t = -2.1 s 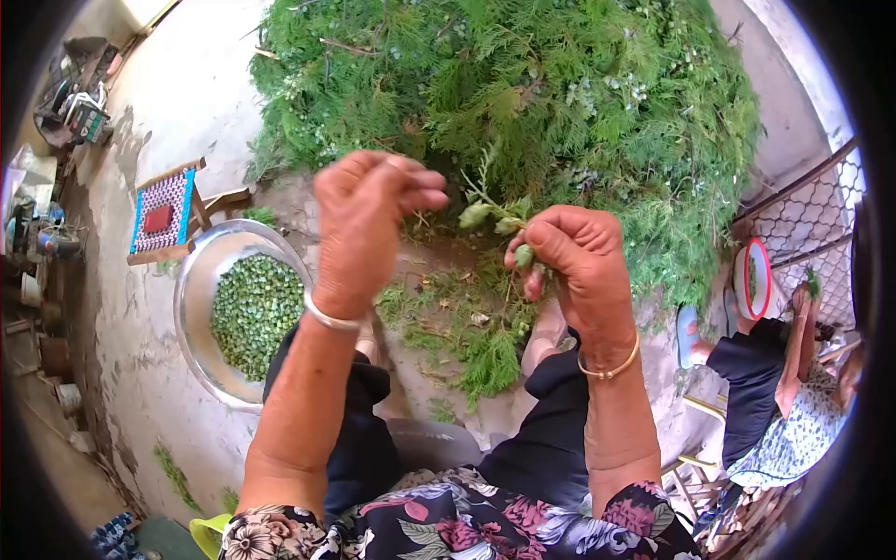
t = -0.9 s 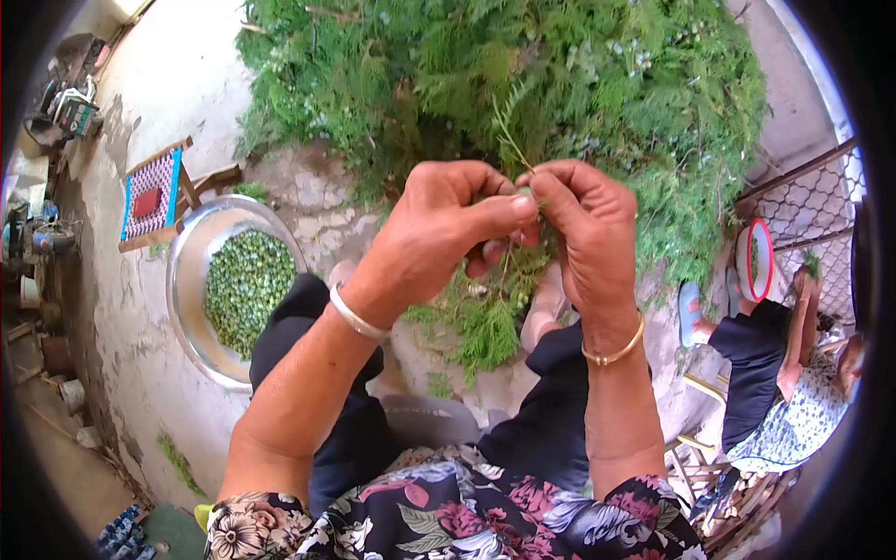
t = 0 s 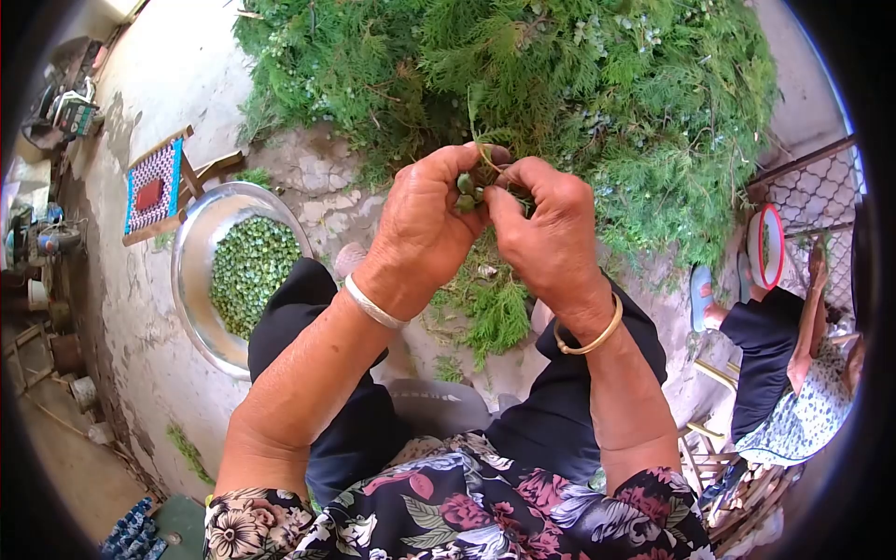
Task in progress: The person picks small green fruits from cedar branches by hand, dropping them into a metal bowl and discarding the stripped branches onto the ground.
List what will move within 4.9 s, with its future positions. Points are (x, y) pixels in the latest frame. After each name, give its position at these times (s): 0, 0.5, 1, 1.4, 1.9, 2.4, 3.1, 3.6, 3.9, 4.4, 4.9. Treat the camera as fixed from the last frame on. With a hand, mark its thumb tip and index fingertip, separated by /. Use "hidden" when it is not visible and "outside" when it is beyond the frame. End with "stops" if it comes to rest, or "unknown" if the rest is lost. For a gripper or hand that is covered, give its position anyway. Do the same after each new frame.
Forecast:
small cedar sprig: (493, 165) (505, 155) (540, 146) (519, 168) (527, 179) hidden hidden hidden hidden hidden hidden
forked cedar branch with woody stem: (504, 284) (504, 284) (504, 284) (504, 284) (504, 284) (504, 284) (504, 284) (523, 255) (550, 224) (650, 146) (539, 134)
handful of small green cedar fruits: (466, 192) (466, 192) (425, 221) (437, 233) (292, 224) (209, 222) hidden hidden hidden hidden hidden
left hand: (469, 146)/(490, 150) (476, 146)/(488, 152) (457, 174)/(470, 166) (473, 191)/(485, 204) (490, 216)/(491, 216) (221, 191)/(226, 184) (420, 244)/(419, 218) (519, 271)/(513, 260) (534, 249)/(531, 256) (527, 207)/(519, 202) (491, 280)/(482, 252)
right hand: (497, 193)/(505, 191) (506, 177)/(507, 185) (524, 163)/(519, 186) (493, 188)/(501, 205) (524, 188)/(509, 208) (478, 256)/(475, 246) (563, 213)/(564, 223) (656, 192)/(646, 193) (656, 184)/(648, 192) (557, 143)/(552, 160) (568, 106)/(555, 116)

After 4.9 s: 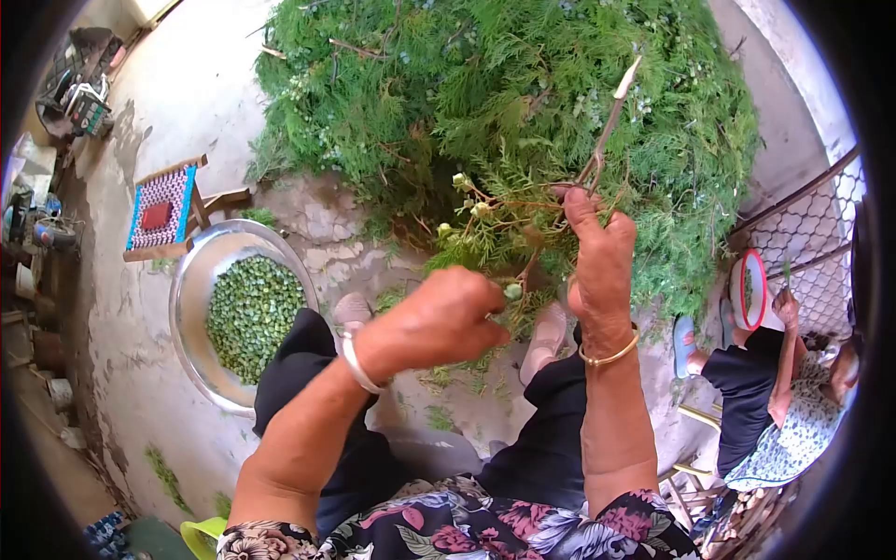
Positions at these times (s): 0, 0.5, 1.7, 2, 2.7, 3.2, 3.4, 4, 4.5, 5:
forked cedar branch with woody stem: (549, 217) (516, 250) (544, 265) (548, 268) (555, 282) (551, 270) (533, 262) (558, 270) (551, 275) (549, 280)
handful of small green cedar fruits: hidden hidden hidden hidden hidden hidden hidden (449, 247) (475, 287) (473, 288)
left hand: (500, 335)/(492, 311) (459, 244)/(453, 231) (477, 253)/(478, 236) (458, 213)/(451, 225) (435, 213)/(423, 218) (526, 279)/(528, 270) (540, 307)/(538, 288) (447, 207)/(464, 220) (497, 257)/(488, 274) (498, 250)/(500, 248)
right hand: (572, 190)/(559, 198) (557, 197)/(540, 203) (590, 204)/(584, 214) (580, 208)/(578, 218) (596, 203)/(599, 215) (600, 209)/(594, 215) (584, 206)/(579, 214) (624, 207)/(619, 214) (619, 206)/(614, 211) (612, 206)/(608, 215)

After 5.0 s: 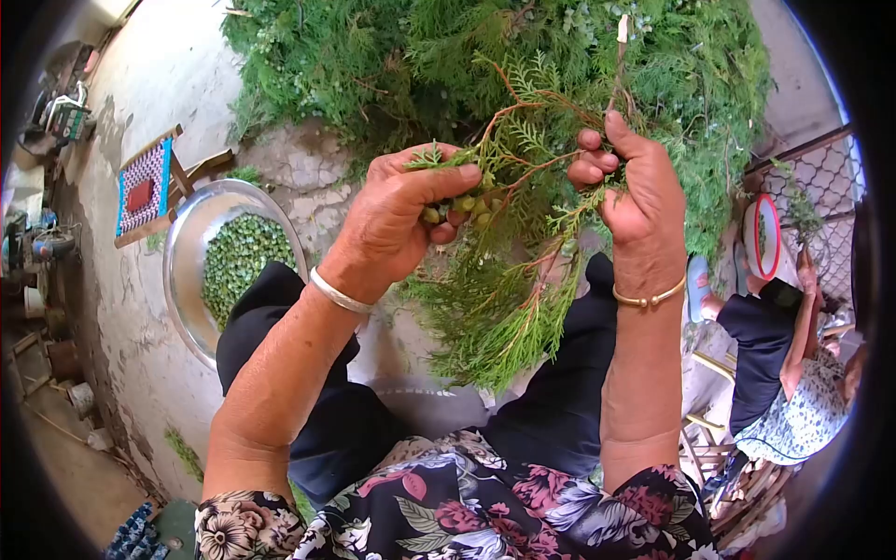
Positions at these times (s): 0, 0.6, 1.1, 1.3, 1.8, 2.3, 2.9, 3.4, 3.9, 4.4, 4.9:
forked cedar branch with woody stem: (539, 199) (534, 199) (533, 208) (555, 211) (543, 194) (538, 197) (559, 211) (549, 206) (537, 206) stops
handful of small green cedar fruits: (441, 211) (426, 215) hidden hidden hidden hidden (429, 280) (462, 230) (461, 257) (457, 264) (453, 273)
left hand: (467, 162)/(473, 161) (439, 138)/(460, 156) (448, 196)/(440, 192) (426, 186)/(428, 190) (463, 186)/(471, 184) (490, 218)/(464, 226) (461, 270)/(451, 277) (496, 237)/(490, 237) (495, 206)/(496, 214) (498, 209)/(501, 196) (482, 214)/(503, 201)

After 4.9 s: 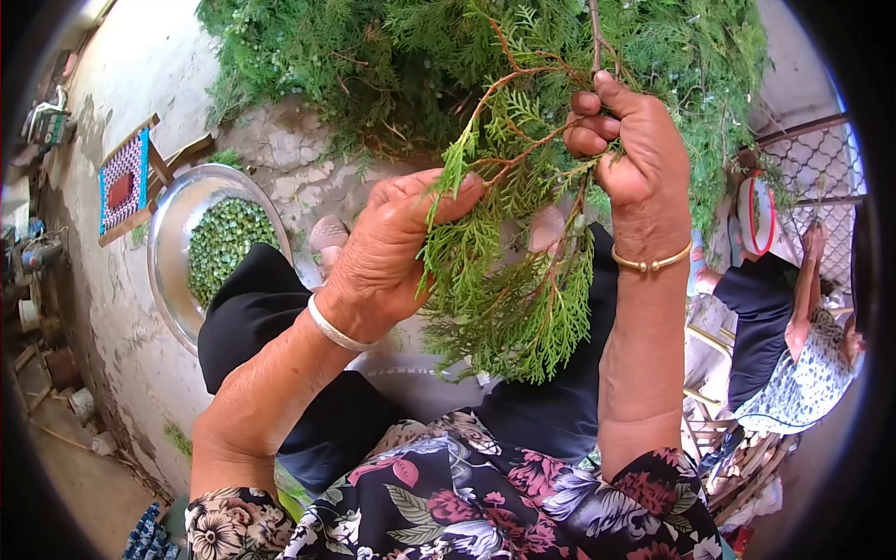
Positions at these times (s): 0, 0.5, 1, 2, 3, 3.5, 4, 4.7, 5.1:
forked cedar branch with woody stem: (526, 179) (529, 188) (539, 151) (497, 152) (503, 181) (502, 187) (499, 144) (337, 136) (320, 127)
handful of small green cedar fruits: (440, 247) (435, 257) (404, 200) hidden (173, 294) hidden hidden hidden hidden
left hand: (469, 181)/(493, 167) (463, 204)/(479, 195) (371, 128)/(440, 153) (518, 231)/(516, 219) (125, 284)/(116, 272) (156, 240)/(145, 211) (481, 230)/(459, 179) (304, 87)/(374, 64) (272, 84)/(341, 58)
right hand: (596, 70)/(597, 82) (597, 76)/(598, 80) (624, 76)/(620, 78) (571, 73)/(569, 84) (557, 60)/(557, 75) (575, 54)/(574, 63) (601, 52)/(595, 61) (490, 79)/(482, 109) (521, 79)/(505, 96)

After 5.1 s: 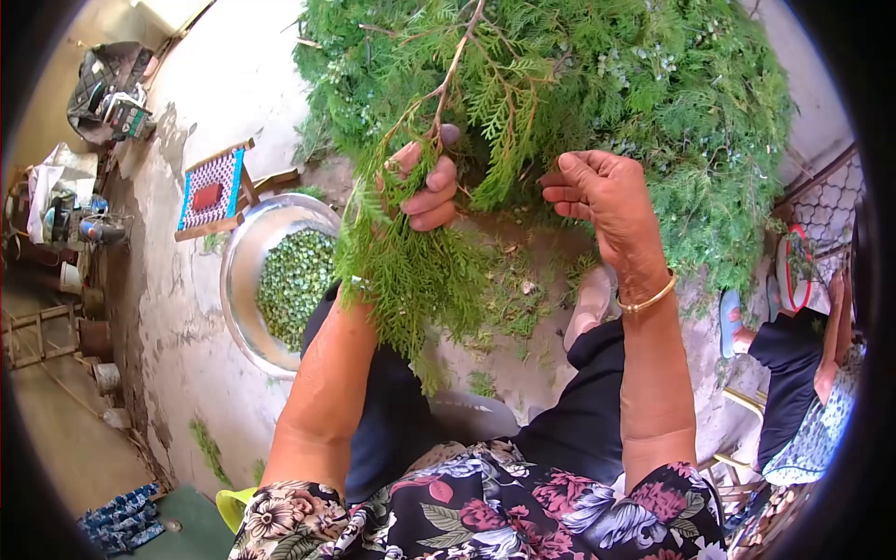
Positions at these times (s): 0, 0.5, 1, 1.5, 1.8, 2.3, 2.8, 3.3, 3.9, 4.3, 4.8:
forked cedar branch with woody stem: (434, 175) (256, 249) (313, 516) hidden hidden hidden hidden hidden hidden hidden hidden
clump of loose cedar leaf scraps: (507, 297) (507, 297) (507, 297) (507, 297) (507, 297) (507, 297) (523, 293) (538, 297) (530, 296) (522, 313) (512, 317)
left hand: (405, 140)/(450, 131) (244, 217)/(260, 217) outside (232, 387)/(227, 373) (417, 221)/(421, 192) (449, 305)/(441, 266) (483, 260)/(464, 237) (553, 271)/(559, 241) (546, 265)/(558, 237) (501, 319)/(527, 304) (489, 330)/(492, 294)
right hand: (563, 153)/(554, 165) (591, 147)/(581, 155) (555, 176)/(553, 177) (601, 172)/(596, 170) (651, 164)/(641, 181) (707, 203)/(686, 201) (737, 225)/(717, 222) (755, 240)/(735, 240) (751, 246)/(737, 242) (744, 243)/(728, 241) (748, 227)/(730, 227)

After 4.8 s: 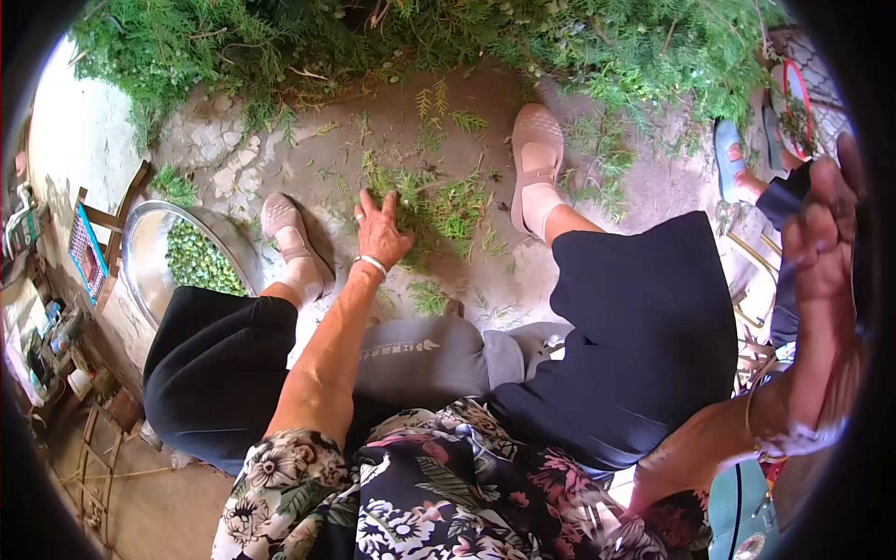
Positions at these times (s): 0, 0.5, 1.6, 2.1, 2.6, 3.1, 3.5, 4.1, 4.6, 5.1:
clump of loose cedar leaf scraps: (427, 213) (411, 215) (419, 177) (436, 171) (464, 91) (673, 334) hidden hidden hidden hidden
small bunch of cedar leaf scraps: hidden hidden hidden (460, 194) (460, 194) (460, 194) (454, 167) (440, 135) (538, 91) (665, 256)
small whitish scrap: hidden hidden (413, 168) (434, 114) (458, 60) (484, 84) stops
left hand: (406, 237)/(392, 190) (410, 268)/(380, 245) (369, 205)/(347, 161) (409, 185)/(407, 144) (486, 134)/(477, 100) (429, 235)/(436, 220) (462, 219)/(474, 190) (432, 176)/(451, 150) (524, 133)/(530, 98) (487, 105)/(504, 84)

